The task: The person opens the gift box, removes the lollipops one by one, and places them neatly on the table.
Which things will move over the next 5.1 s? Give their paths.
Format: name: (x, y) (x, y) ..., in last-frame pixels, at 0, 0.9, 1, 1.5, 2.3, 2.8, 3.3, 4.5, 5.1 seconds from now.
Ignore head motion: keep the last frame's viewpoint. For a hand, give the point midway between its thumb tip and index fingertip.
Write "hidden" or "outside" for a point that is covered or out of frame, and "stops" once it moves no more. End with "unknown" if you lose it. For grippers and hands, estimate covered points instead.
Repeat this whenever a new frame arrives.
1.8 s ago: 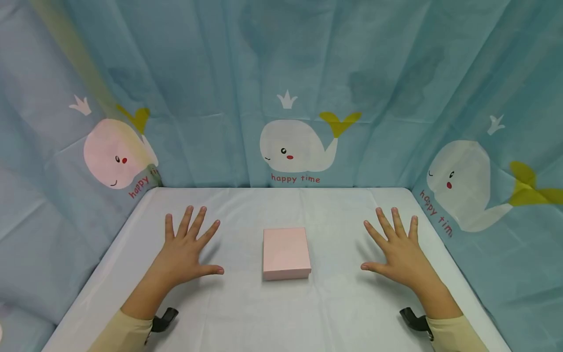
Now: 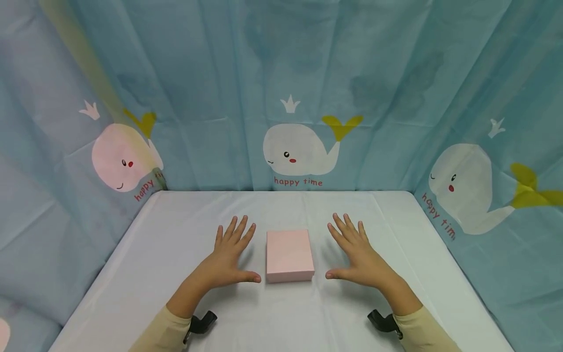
left hand: (251, 254) (259, 260) (260, 260) (262, 261) (262, 259) (262, 258) (261, 257) (260, 250) (260, 250)
right hand: (323, 253) (306, 257) (306, 258) (304, 258) (304, 258) (304, 258) (304, 256) (310, 249) (311, 245)

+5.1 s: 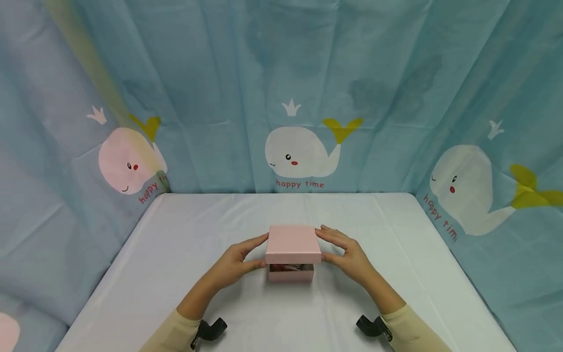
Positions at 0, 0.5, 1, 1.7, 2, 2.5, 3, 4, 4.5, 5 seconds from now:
pink square gift box lid: (293, 242) (293, 238) (292, 235) (293, 234) (290, 231) (291, 230) (291, 229) (263, 238) (243, 241) (224, 246)
left hand: (262, 250) (263, 240) (264, 243) (264, 239) (261, 237) (261, 242) (260, 245) (233, 248) (212, 251) (192, 256)
right hand: (312, 245) (312, 242) (312, 239) (313, 239) (311, 241) (312, 242) (311, 241) (282, 247) (260, 250) (239, 254)

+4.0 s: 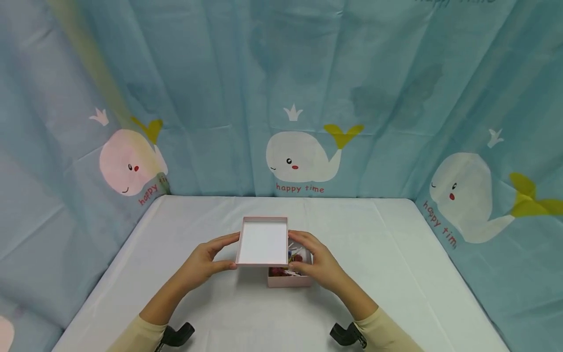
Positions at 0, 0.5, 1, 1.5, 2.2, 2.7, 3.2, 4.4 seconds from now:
pink square gift box lid: (263, 242) (243, 244) (224, 249) (207, 259) (206, 265) stops
left hand: (233, 252) (212, 254) (191, 259) (173, 269) (174, 276) (175, 278) (176, 277) (238, 250)
right hand: (282, 251) (260, 254) (239, 257) (221, 268) (218, 274) (216, 277) (217, 275) (266, 250)

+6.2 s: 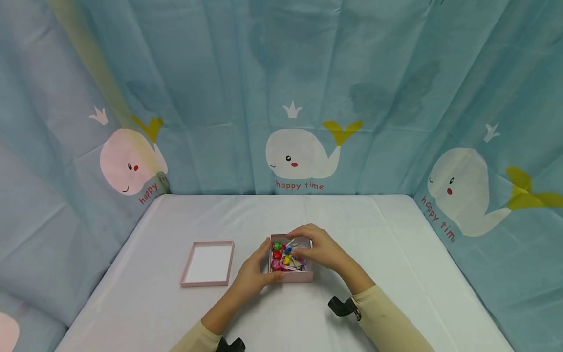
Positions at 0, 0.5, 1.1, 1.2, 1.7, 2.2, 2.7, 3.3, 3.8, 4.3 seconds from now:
pink lollipop: (276, 264) (276, 264) (276, 264) (275, 264) (274, 263) (276, 254) (286, 239) (311, 226) (318, 226) (317, 229)
right hand: (283, 247) (270, 258) (267, 267) (266, 267) (265, 268) (267, 257) (277, 241) (303, 226) (310, 225) (309, 230)

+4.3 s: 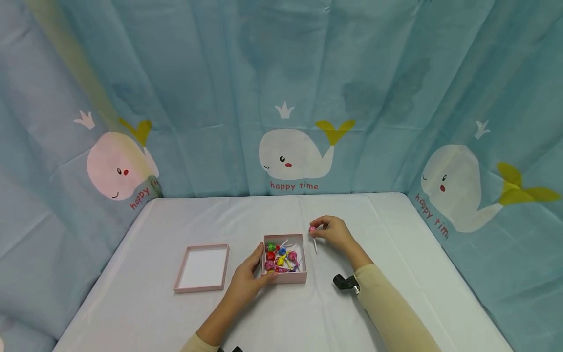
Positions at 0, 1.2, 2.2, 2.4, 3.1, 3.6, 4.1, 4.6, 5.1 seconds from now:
right hand: (305, 231) (305, 232) (299, 225) (291, 232) (264, 254) (261, 263) (261, 267) stops

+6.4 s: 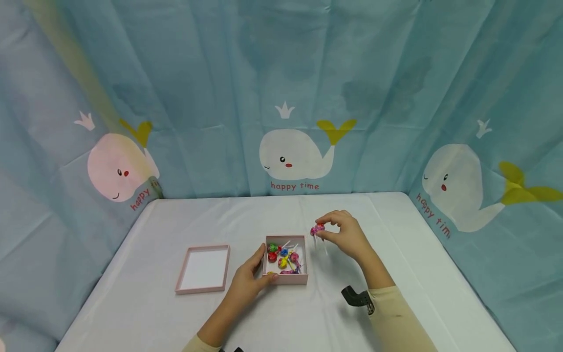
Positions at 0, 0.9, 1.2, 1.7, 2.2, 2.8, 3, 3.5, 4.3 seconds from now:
right hand: (311, 229) (320, 228) (320, 228) (321, 227) (325, 226) (322, 228) (323, 227) (315, 220) (283, 239)

